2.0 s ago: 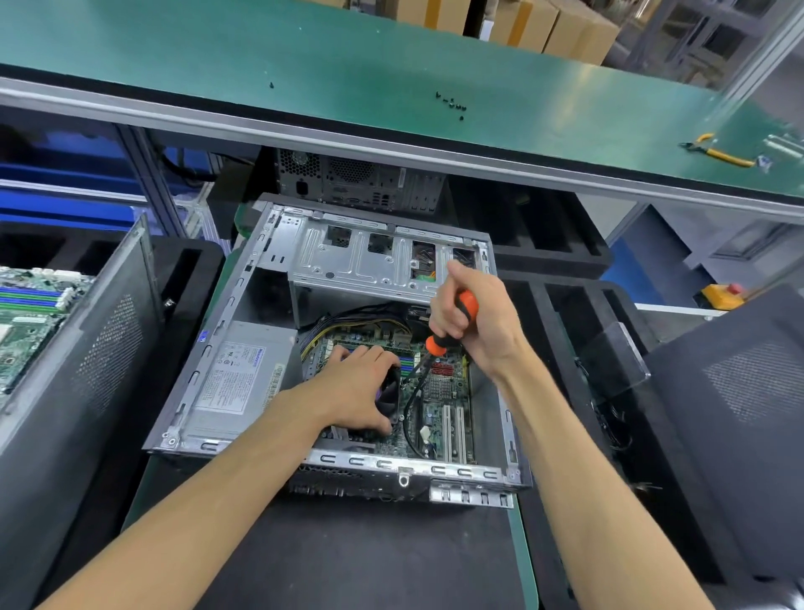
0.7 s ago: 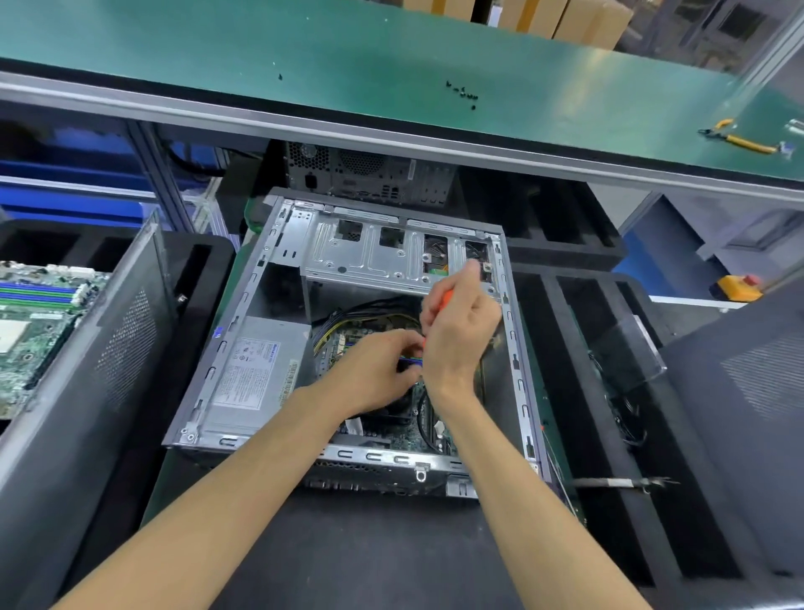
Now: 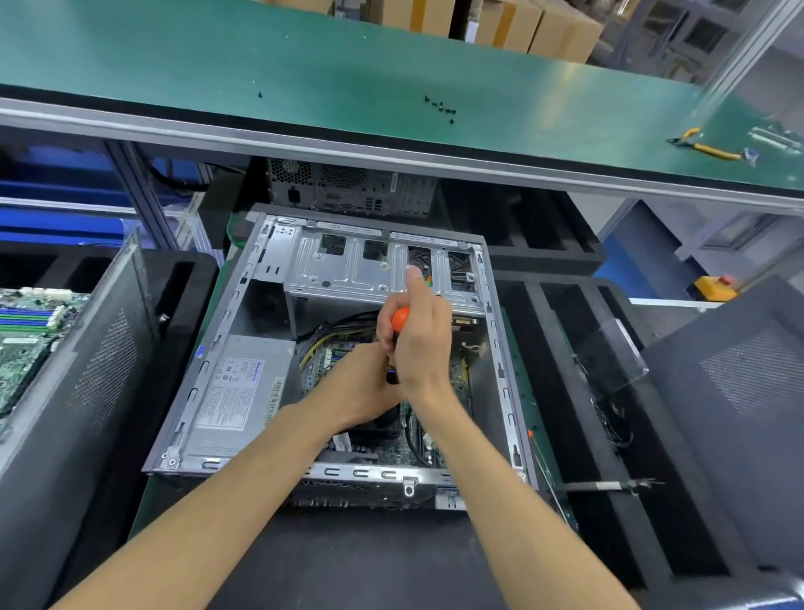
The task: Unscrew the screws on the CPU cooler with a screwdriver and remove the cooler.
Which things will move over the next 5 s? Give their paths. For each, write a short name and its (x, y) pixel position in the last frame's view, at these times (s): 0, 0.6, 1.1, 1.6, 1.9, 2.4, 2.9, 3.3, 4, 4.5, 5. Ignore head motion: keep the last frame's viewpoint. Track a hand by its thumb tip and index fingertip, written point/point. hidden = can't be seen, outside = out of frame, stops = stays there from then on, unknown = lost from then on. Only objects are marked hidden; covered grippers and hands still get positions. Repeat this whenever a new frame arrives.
orange and black screwdriver: (396, 342) (406, 344) (421, 347) (432, 329) (439, 336) (433, 328) (427, 341) (433, 343) (426, 350) (418, 357) (421, 344)
left hand: (415, 380)/(405, 382) (421, 373)/(417, 370) (374, 380)/(405, 368) (422, 308)/(434, 273) (455, 318)/(466, 294) (475, 316)/(443, 290) (455, 317)/(433, 300) (436, 345)/(449, 324) (423, 347)/(436, 332) (449, 326)/(421, 317) (426, 345)/(424, 330)
right hand: (408, 271)/(383, 341) (366, 298)/(390, 353) (437, 274)/(416, 330) (445, 251)/(428, 323) (455, 274)/(410, 306) (403, 351)/(415, 351) (405, 355)/(411, 338) (404, 355)/(410, 354) (405, 361)/(410, 357) (404, 363)/(414, 356) (411, 362)/(412, 352)

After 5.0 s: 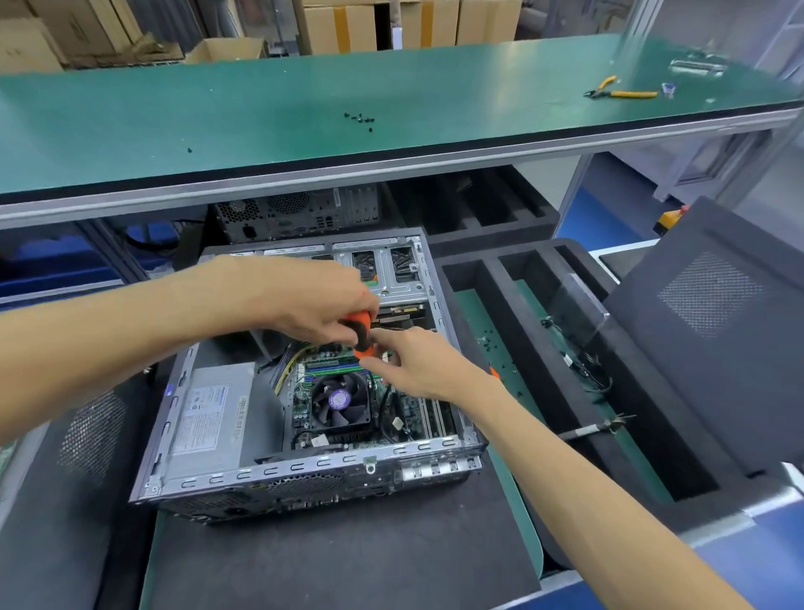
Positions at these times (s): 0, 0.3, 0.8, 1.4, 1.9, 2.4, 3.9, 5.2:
orange and black screwdriver: (362, 338) (376, 355) (355, 332) (359, 355) (366, 344) (375, 343) (378, 343) (371, 348)
left hand: (359, 338)/(359, 325) (400, 318)/(360, 321) (353, 331)/(346, 312) (358, 350)/(377, 326) (381, 323)/(353, 316) (373, 334)/(384, 316) (388, 333)/(361, 304) (406, 311)/(358, 301)
right hand: (359, 356)/(362, 347) (355, 363)/(379, 366) (355, 356)/(359, 329) (361, 364)/(364, 362) (356, 360)/(375, 352) (366, 352)/(381, 349) (367, 360)/(391, 369) (365, 363)/(384, 369)

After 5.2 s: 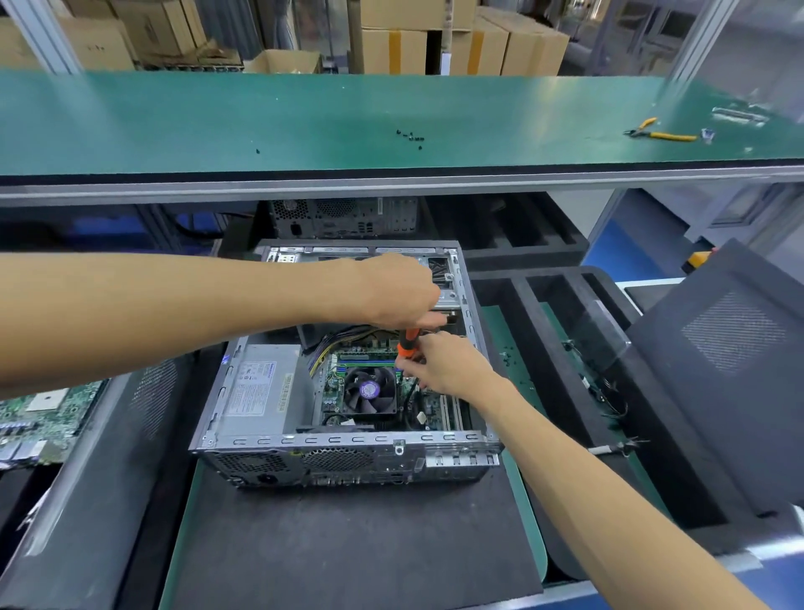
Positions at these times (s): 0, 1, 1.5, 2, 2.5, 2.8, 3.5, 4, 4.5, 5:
orange and black screwdriver: (407, 343) (407, 338) (404, 339) (402, 339) (405, 335) (399, 334) (406, 337) (402, 344) (336, 337) (335, 351)
left hand: (445, 313)/(403, 298) (405, 320)/(420, 308) (435, 307)/(399, 293) (432, 305)/(381, 295) (403, 321)/(406, 310) (431, 291)/(383, 284) (437, 307)/(399, 293) (435, 292)/(383, 303) (368, 295)/(328, 302) (358, 312)/(329, 319)
right hand: (398, 357)/(414, 365) (396, 357)/(411, 368) (396, 358)/(412, 369) (393, 359)/(409, 369) (394, 360)/(407, 366) (395, 361)/(410, 375) (395, 360)/(407, 373) (392, 361)/(407, 370) (323, 364)/(337, 385) (327, 375)/(344, 392)

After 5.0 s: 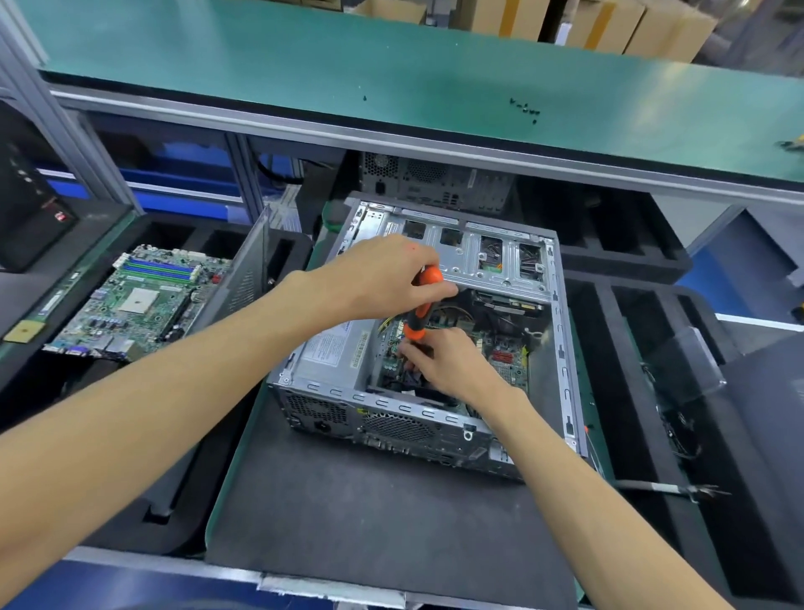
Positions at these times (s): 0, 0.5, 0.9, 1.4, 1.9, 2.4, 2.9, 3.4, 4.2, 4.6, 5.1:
orange and black screwdriver: (417, 319) (417, 339) (416, 330) (409, 338) (417, 331) (400, 334) (402, 325) (402, 331) (405, 333) (407, 330) (420, 330)
left hand: (458, 284)/(422, 286) (428, 327)/(441, 306) (448, 315)/(407, 291) (413, 328)/(418, 305) (423, 330)/(435, 293) (438, 301)/(404, 280) (406, 313)/(401, 287) (400, 312)/(427, 291) (435, 313)/(405, 289) (412, 317)/(426, 293) (435, 325)/(430, 296)
right hand: (400, 341)/(412, 361) (400, 355)/(416, 381) (398, 352)/(419, 372) (395, 359)/(418, 375) (402, 355)/(403, 372) (394, 359)/(395, 374) (393, 348)/(406, 369) (395, 351)/(397, 370) (392, 352)/(394, 366) (396, 350)/(399, 365) (400, 351)/(410, 370)

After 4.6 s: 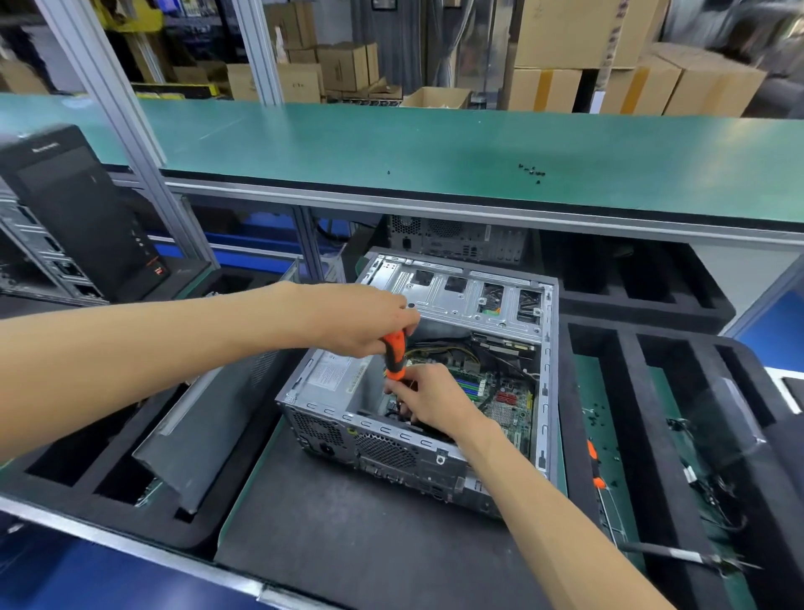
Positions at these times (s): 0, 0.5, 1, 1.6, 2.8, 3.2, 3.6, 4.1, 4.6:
orange and black screwdriver: (394, 361) (405, 362) (469, 320) (435, 328) (413, 339) (405, 338) (416, 340) (418, 335) (405, 333)
left hand: (391, 347)/(406, 328) (411, 355)/(410, 331) (405, 334)/(405, 338) (394, 349)/(404, 357) (413, 322)/(432, 315) (430, 315)/(395, 296) unknown
right hand: (389, 380)/(393, 395) (393, 382)/(399, 398) (439, 340)/(426, 352) (415, 350)/(418, 365) (404, 358)/(418, 378) (401, 359)/(407, 378) (400, 359)/(413, 378) (407, 351)/(407, 371) (402, 352)/(404, 368)

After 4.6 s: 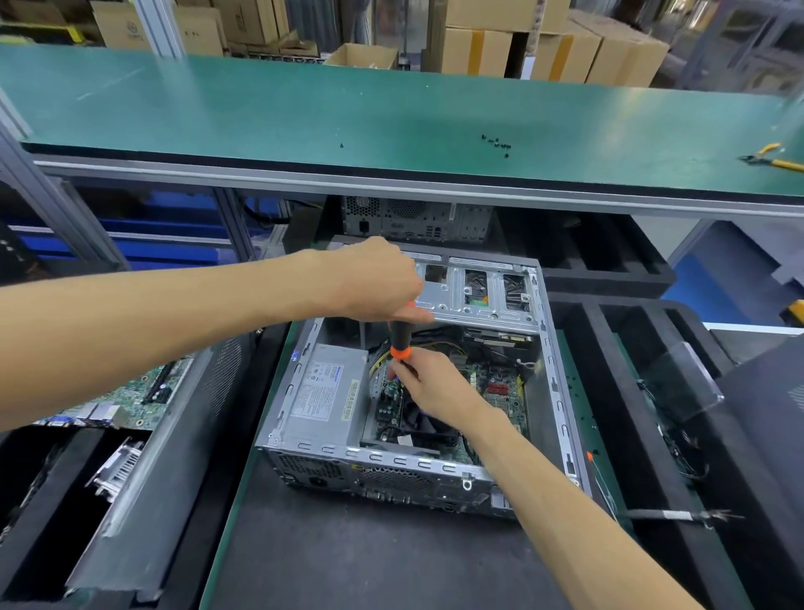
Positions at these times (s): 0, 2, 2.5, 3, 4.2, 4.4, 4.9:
orange and black screwdriver: (401, 341) (400, 347) (407, 346) (409, 346) (491, 366) (488, 375) (490, 394)
left hand: (433, 313)/(385, 292) (419, 320)/(377, 310) (410, 329)/(415, 309) (408, 330)/(430, 314) (519, 343)/(504, 320) (518, 358)/(506, 336) (506, 380)/(521, 365)
right hand: (394, 360)/(396, 376) (391, 366)/(399, 385) (393, 363)/(400, 383) (396, 363)/(396, 385) (468, 386)/(482, 399) (466, 390)/(478, 405) (468, 406)/(483, 423)

